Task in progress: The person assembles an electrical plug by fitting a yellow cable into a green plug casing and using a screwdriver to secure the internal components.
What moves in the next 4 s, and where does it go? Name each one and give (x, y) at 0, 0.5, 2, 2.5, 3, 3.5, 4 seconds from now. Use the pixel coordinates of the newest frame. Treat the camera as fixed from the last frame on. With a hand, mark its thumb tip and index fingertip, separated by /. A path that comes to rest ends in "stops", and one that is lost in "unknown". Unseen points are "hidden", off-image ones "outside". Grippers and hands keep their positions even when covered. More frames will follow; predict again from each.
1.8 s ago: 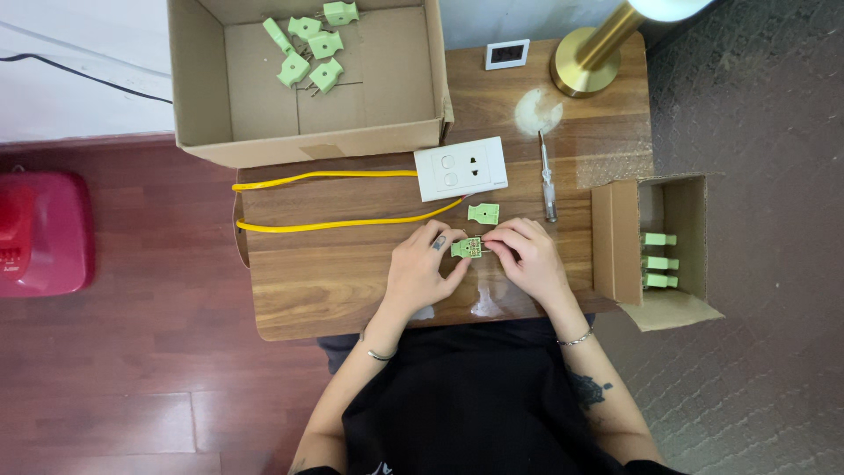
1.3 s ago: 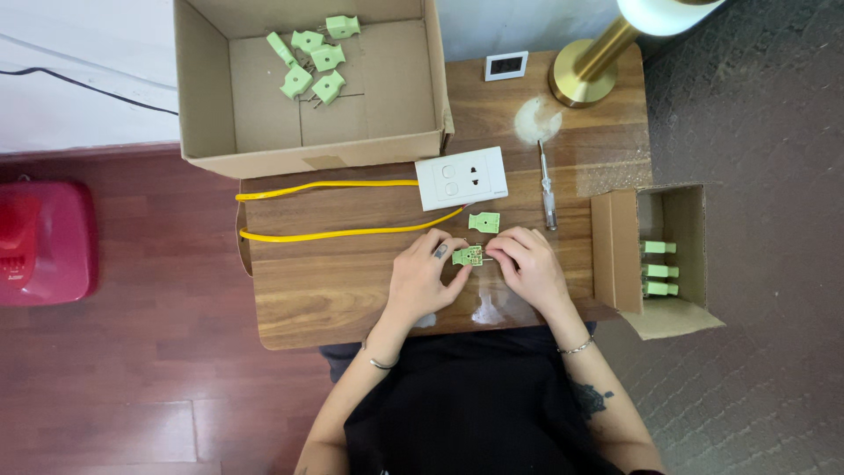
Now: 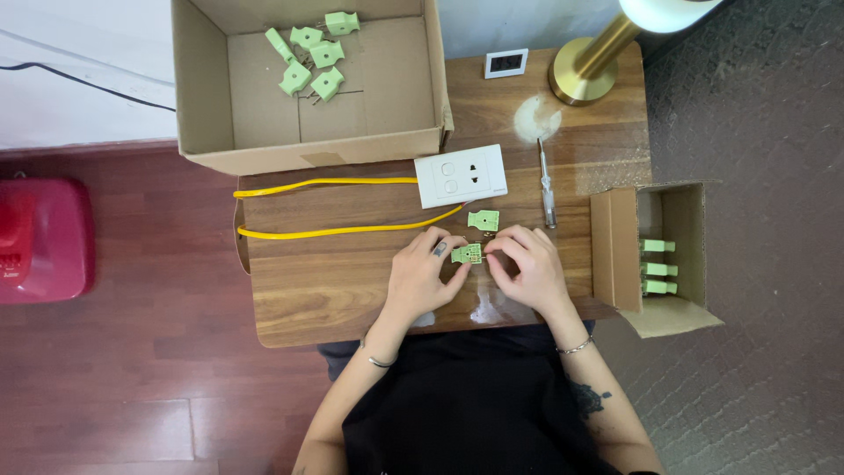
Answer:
metal plug prong: (480, 257) (480, 256) (488, 240) hidden hidden hidden hidden
left hand: (466, 265)/(465, 247) (466, 265)/(465, 247) (466, 266)/(465, 247) (452, 246)/(453, 225) (438, 230)/(446, 225) (434, 255)/(434, 252) (445, 266)/(446, 260)

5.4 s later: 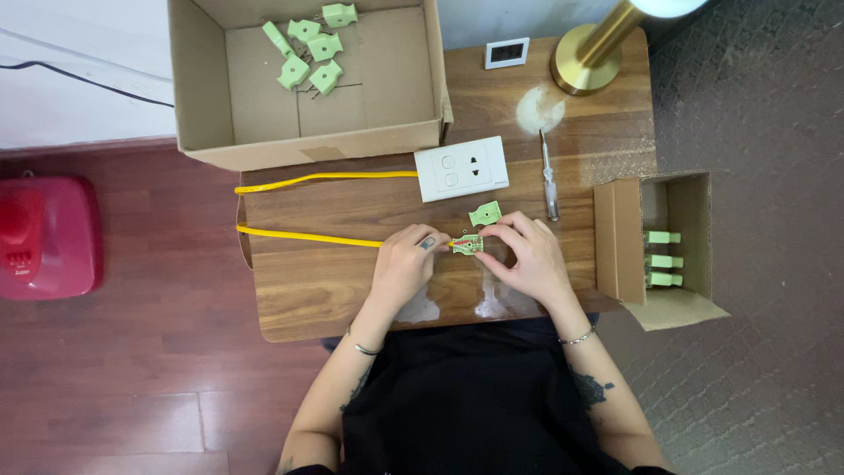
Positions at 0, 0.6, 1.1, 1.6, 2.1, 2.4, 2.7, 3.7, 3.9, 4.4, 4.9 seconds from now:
metal plug prong: hidden hidden hidden (489, 234) (490, 233) (490, 235) (491, 238) (479, 248) stops
right hand: (479, 253)/(481, 233) (480, 253)/(482, 233) (480, 253)/(481, 233) (487, 244)/(487, 235) (499, 238)/(498, 236) (498, 238)/(499, 237) (498, 241)/(499, 240) (487, 248)/(485, 249) (486, 249)/(485, 248) (498, 235)/(500, 233) (500, 231)/(502, 232)

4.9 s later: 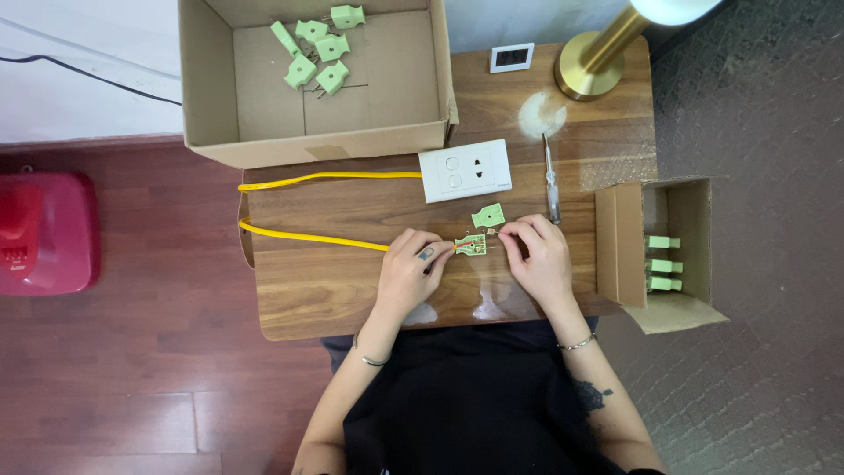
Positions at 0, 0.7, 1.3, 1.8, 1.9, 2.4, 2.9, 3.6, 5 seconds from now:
metal plug prong: (493, 231) (482, 240) (479, 241) (477, 241) (476, 240) (477, 240) (477, 241) (485, 237) (485, 238)
right hand: (502, 233)/(504, 234) (492, 238)/(489, 240) (487, 244)/(486, 242) (484, 246)/(482, 242) (483, 246)/(481, 241) (484, 243)/(482, 241) (485, 245)/(483, 241) (503, 228)/(499, 219) (511, 222)/(508, 212)

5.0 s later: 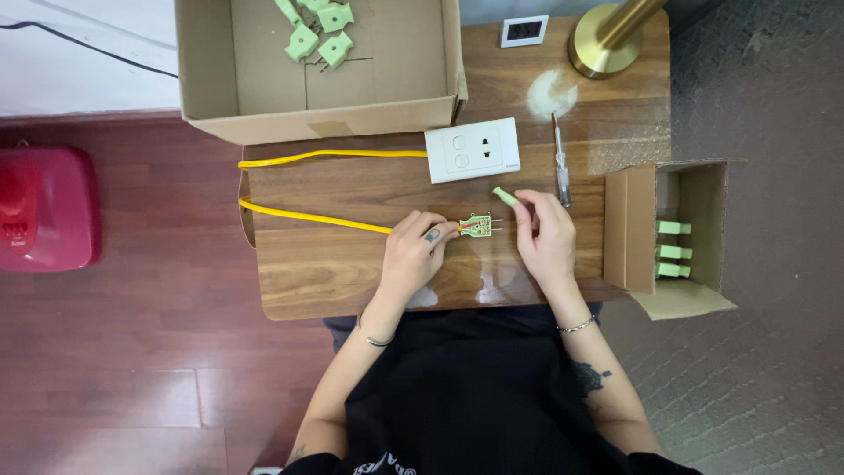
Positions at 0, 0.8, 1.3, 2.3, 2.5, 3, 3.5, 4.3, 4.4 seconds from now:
green plug cover: (505, 197) (509, 200) (506, 204) (476, 230) stops
left hand: (455, 229)/(458, 229) (455, 229)/(458, 229) (452, 230)/(456, 230) (456, 231)/(456, 233) (457, 232)/(455, 232) (471, 240)/(473, 223) (471, 243)/(472, 236) (471, 241)/(466, 245) (471, 241)/(471, 244)
right hand: (518, 204)/(516, 194) (505, 210)/(521, 191) (505, 213)/(514, 192) (477, 239)/(477, 219) (477, 238)/(477, 219) (477, 242)/(478, 229) (485, 239)/(486, 232) (481, 240)/(482, 225) (481, 240)/(482, 224)

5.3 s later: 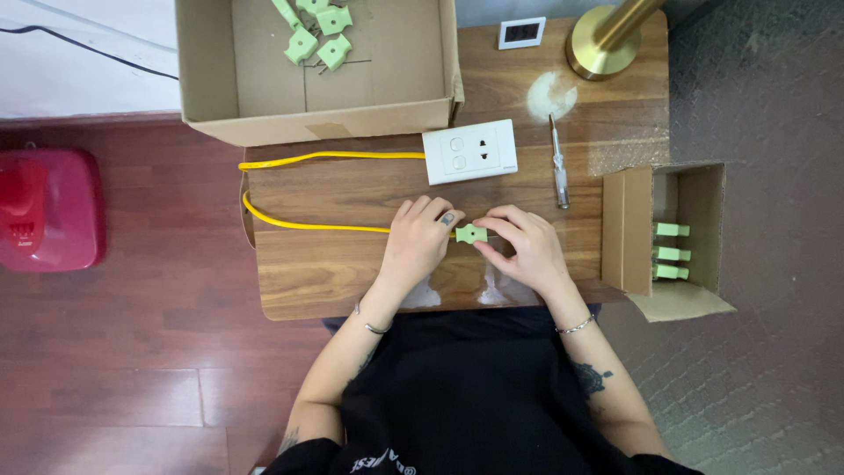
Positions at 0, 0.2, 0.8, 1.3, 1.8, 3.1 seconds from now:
left hand: (453, 222)/(454, 223) (455, 219)/(455, 217) (453, 221)/(453, 218) (469, 237)/(472, 233) (469, 240)/(472, 231) (464, 243)/(470, 240)

